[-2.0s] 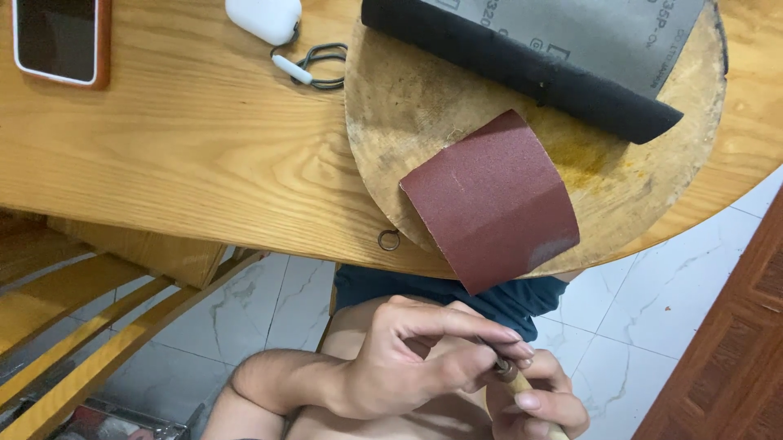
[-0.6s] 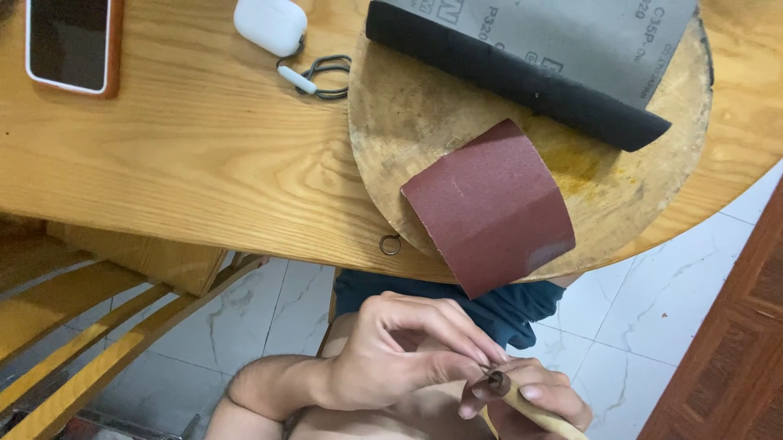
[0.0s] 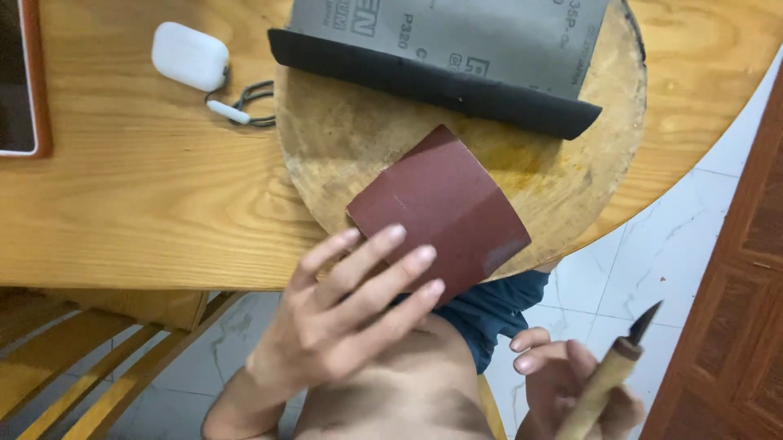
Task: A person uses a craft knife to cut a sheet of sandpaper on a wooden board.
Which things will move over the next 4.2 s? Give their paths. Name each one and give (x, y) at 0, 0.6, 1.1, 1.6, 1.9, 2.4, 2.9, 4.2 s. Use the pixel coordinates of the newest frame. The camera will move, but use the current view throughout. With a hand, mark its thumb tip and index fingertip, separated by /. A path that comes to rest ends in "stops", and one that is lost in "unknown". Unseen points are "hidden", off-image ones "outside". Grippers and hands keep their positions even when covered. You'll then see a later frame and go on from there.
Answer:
craft knife with wooden handle: (608, 374) (581, 359) (537, 362) (523, 359) stops
small reddish-brown sandpaper piece: (438, 214) (443, 285) (459, 278) (450, 278) stops
left hand: (422, 304)/(439, 285) (452, 327)/(488, 289) (454, 295)/(479, 280) (444, 304)/(472, 283) (448, 301)/(467, 283) (452, 304)/(465, 287) (453, 308)/(465, 288) (447, 310)/(462, 290)
right hand: (582, 430)/(610, 391) (569, 372)/(613, 352) (528, 373)/(557, 368) (521, 361)/(539, 364) (521, 361)/(537, 361) (517, 360)/(535, 365) (512, 363)/(536, 358) (516, 357)/(539, 362)

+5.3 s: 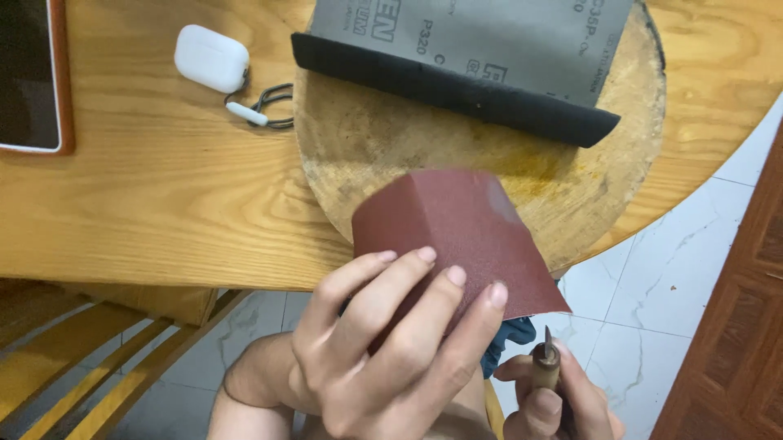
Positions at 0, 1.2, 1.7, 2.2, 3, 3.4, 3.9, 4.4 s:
craft knife with wooden handle: (544, 375) (531, 332) (535, 341) (535, 344) (536, 339) (535, 332) (555, 305) (584, 317)
small reddish-brown sandpaper piece: (450, 254) (451, 204) (451, 206) (451, 206) (442, 206) (383, 227) (159, 151) (171, 165)
large dark grey Riken sandpaper sheet: (465, 46) (465, 46) (465, 46) (465, 46) (465, 46) (465, 46) (465, 46) (475, 6)
left hand: (471, 334)/(502, 299) (499, 309)/(499, 245) (518, 356)/(549, 297) (520, 335)/(537, 296) (481, 294)/(483, 239) (378, 278)/(412, 255) (221, 214)/(184, 175) (488, 100)/(543, 102)
right hand: (549, 388)/(561, 344) (528, 345)/(547, 316) (545, 354)/(548, 320) (549, 359)/(547, 321) (536, 348)/(550, 320) (535, 345)/(552, 317) (557, 318)/(572, 293) (584, 331)/(602, 302)

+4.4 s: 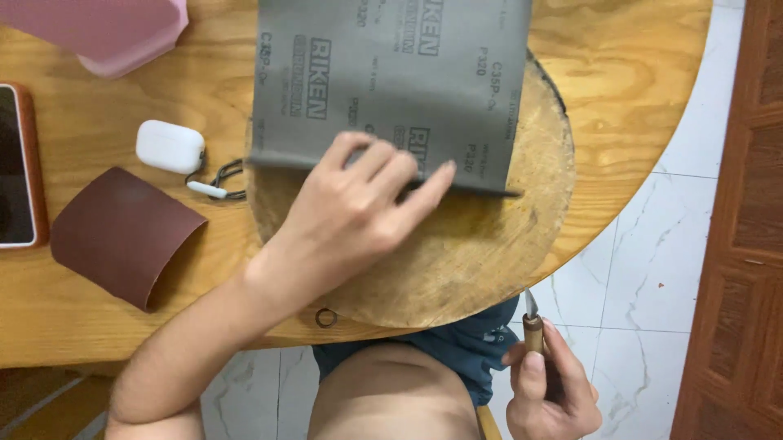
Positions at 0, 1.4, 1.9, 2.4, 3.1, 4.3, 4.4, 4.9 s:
craft knife with wooden handle: (533, 339) (583, 270) (586, 265) (563, 323) (539, 324) (538, 315) stops
large dark grey Riken sandpaper sheet: (387, 83) (380, 176) (392, 173) (397, 189) (405, 185) (397, 183) stops
left hand: (402, 164)/(445, 163) (499, 359)/(500, 265) (491, 308)/(528, 262) (515, 266)/(534, 257) (519, 266)/(532, 251) (511, 266)/(526, 259) stops
right hand: (534, 353)/(548, 322) (529, 280)/(561, 256) (526, 279)/(568, 253) (548, 321)/(574, 310) (535, 327)/(551, 316) (535, 321)/(545, 308) stops

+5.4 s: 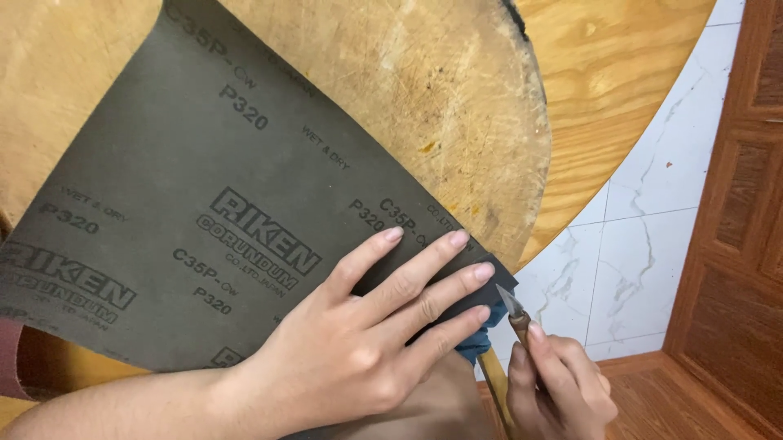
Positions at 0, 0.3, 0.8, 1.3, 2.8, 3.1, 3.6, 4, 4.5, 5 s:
craft knife with wooden handle: (525, 334) (523, 333) (520, 324) (528, 335) (517, 316) (517, 316) (518, 315) (517, 317) (515, 310) (515, 318)
left hand: (456, 332)/(485, 307) (454, 333)/(484, 310) (454, 333)/(483, 308) (457, 335)/(486, 309) (469, 339)/(496, 313) stops
right hand: (526, 340)/(532, 327) (526, 338)/(531, 328) (520, 330)/(527, 317) (526, 341)/(535, 329) (519, 312)/(525, 321) (515, 310)/(526, 321) (513, 314)/(526, 320) (516, 314)/(526, 324) (510, 306)/(524, 317) (511, 315)/(523, 326)

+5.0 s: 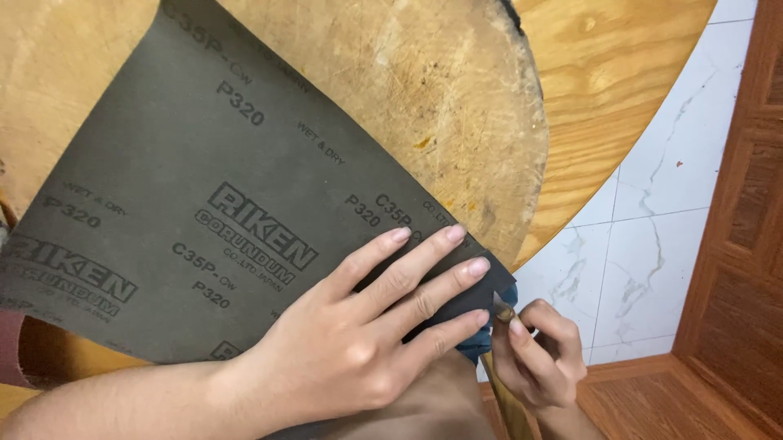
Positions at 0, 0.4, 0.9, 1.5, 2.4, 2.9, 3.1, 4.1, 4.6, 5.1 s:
right hand: (504, 314)/(514, 325) (502, 313)/(513, 330) (501, 311)/(510, 324) (503, 315)/(510, 330) (500, 310)/(510, 326) (495, 309)/(509, 320) (499, 316)/(510, 334) (500, 306)/(512, 317) (498, 312)/(510, 326) (496, 324)/(507, 338)

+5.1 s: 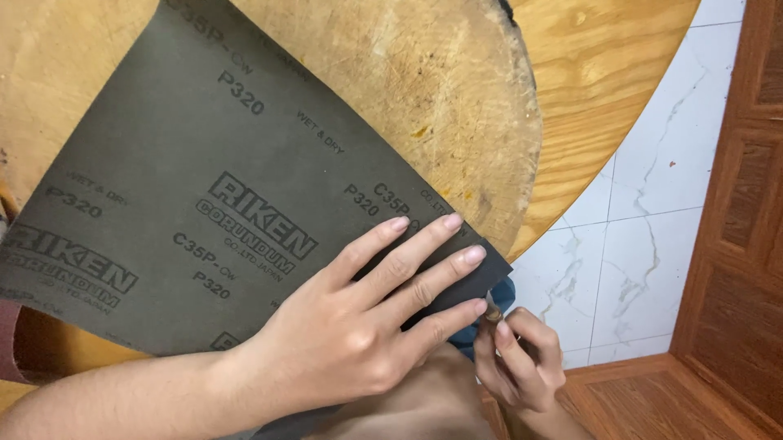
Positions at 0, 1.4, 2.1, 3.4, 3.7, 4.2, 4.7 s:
craft knife with wooden handle: (495, 319) (497, 303) (495, 316) (498, 312) (503, 292) (502, 293) (498, 307)
right hand: (493, 316)/(503, 327) (489, 305)/(505, 315) (488, 315)/(502, 324) (495, 308)/(507, 321) (498, 291)/(513, 304) (497, 295)/(509, 305) (492, 308)/(508, 315)

